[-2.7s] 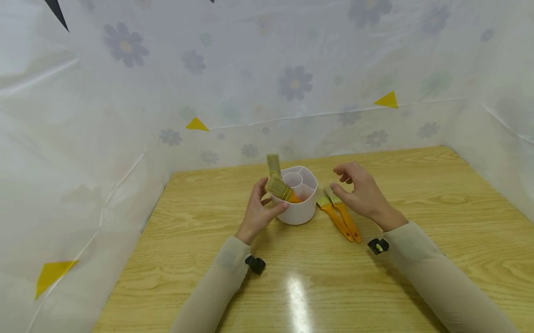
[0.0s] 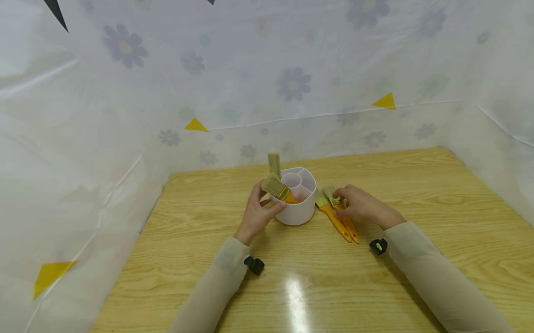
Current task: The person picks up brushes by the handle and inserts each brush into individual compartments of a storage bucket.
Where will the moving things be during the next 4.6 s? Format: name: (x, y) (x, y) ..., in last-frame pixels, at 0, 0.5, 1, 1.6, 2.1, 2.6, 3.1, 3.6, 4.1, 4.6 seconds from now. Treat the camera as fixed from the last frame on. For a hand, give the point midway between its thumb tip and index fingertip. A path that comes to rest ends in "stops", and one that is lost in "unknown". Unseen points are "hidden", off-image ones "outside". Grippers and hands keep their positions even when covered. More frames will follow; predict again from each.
right hand: (336, 205) (337, 208) (339, 209) (343, 207) (345, 206) (345, 204) (347, 204) (340, 201) stops

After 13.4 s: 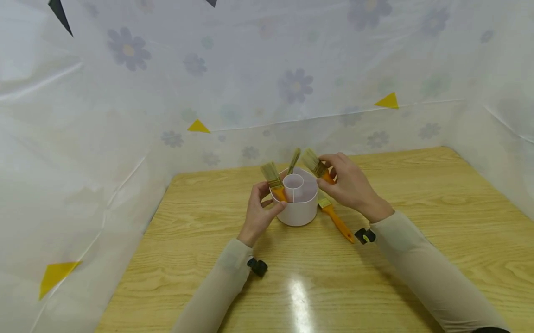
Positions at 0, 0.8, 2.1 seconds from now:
paintbrush with orange handle: (327, 177) (319, 172) (310, 166)
right hand: (321, 171) (313, 164) (303, 159)

